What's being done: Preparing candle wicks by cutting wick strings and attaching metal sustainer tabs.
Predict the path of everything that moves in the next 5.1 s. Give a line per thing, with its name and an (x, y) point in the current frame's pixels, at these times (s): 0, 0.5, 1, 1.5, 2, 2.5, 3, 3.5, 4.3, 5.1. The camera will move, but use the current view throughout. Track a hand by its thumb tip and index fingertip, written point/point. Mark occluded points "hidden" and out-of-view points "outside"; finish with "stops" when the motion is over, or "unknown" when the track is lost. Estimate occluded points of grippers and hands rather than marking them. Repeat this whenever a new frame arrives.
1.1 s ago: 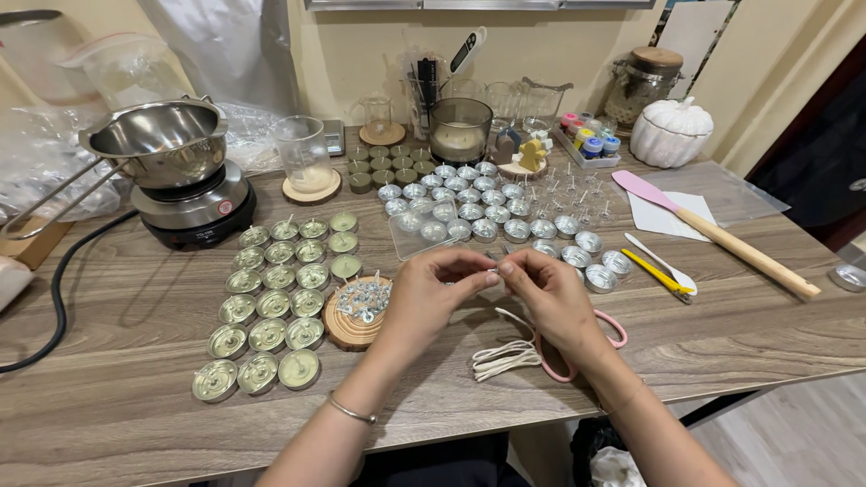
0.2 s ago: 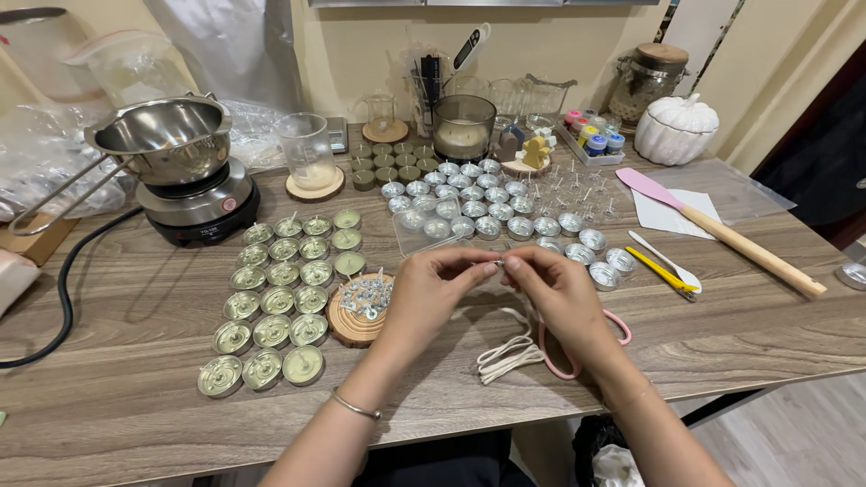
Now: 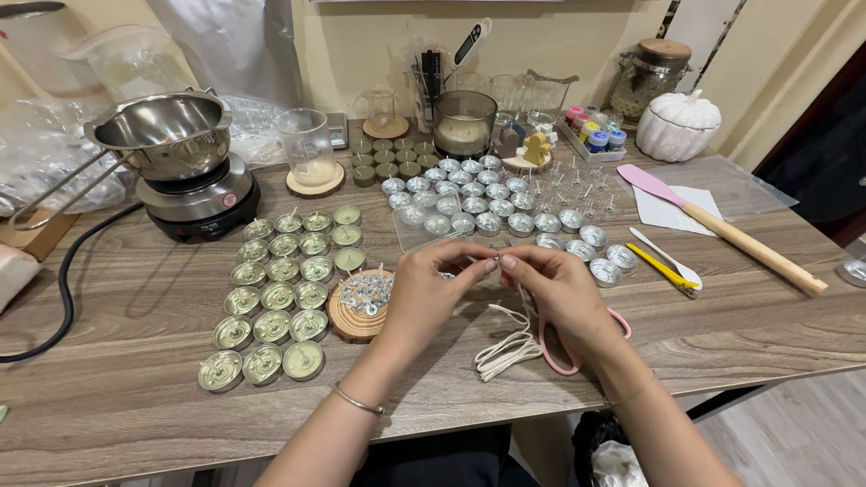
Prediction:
pink-handled scissors: (549, 331) (549, 331) (549, 331) (549, 331) (549, 331) (550, 304) (533, 323) (485, 286) (484, 288) (545, 293)
white wick string bundle: (509, 350) (507, 350) (506, 346) (505, 346) (504, 345) (505, 344) (485, 321) (468, 317) (468, 318) (472, 312)
small metal sustainer tab: (497, 258) (496, 258) (497, 264) (499, 262) (495, 261) (488, 249) (457, 222) (461, 231) (459, 231) hidden
left hand: (490, 265)/(491, 255) (488, 268)/(490, 261) (489, 270)/(495, 255) (493, 271)/(493, 257) (488, 270)/(490, 260) (485, 258)/(486, 251) (455, 231)/(457, 227) (460, 239)/(461, 233) (458, 237)/(461, 231) (395, 287)/(392, 273)
right hand: (508, 263)/(495, 259) (509, 265)/(496, 259) (508, 268)/(494, 260) (511, 266)/(501, 261) (505, 272)/(495, 264) (558, 333)/(585, 285) (537, 361)/(509, 348) (486, 306)/(480, 319) (486, 312)/(480, 310) (557, 320)/(579, 291)

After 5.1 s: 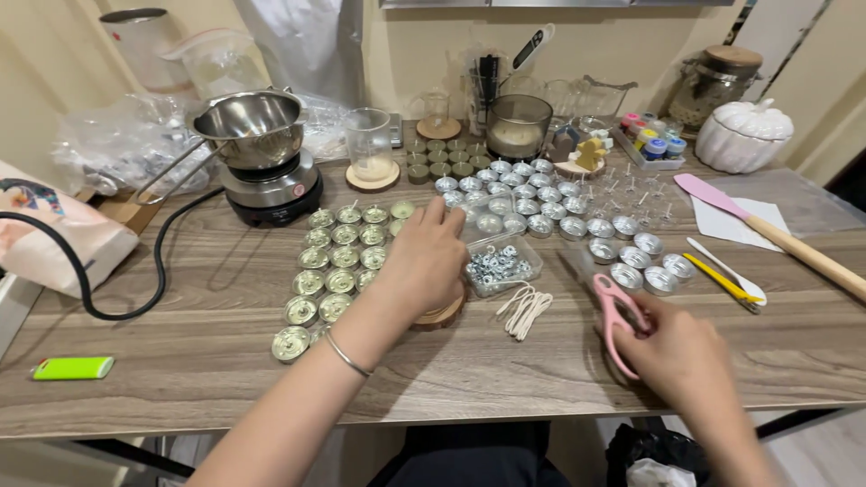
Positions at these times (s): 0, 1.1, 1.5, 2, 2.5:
white wick string bundle: (525, 310) (522, 311) (543, 301) (551, 306) (557, 298)
left hand: (451, 280)/(448, 267) (506, 276)/(494, 264) (503, 248)/(511, 234) (525, 250)/(525, 239) (495, 241)/(496, 243)
right hand: (610, 327)/(635, 300) (510, 281)/(508, 268) (526, 252)/(522, 244) (542, 246)/(533, 243) (554, 250)/(556, 247)

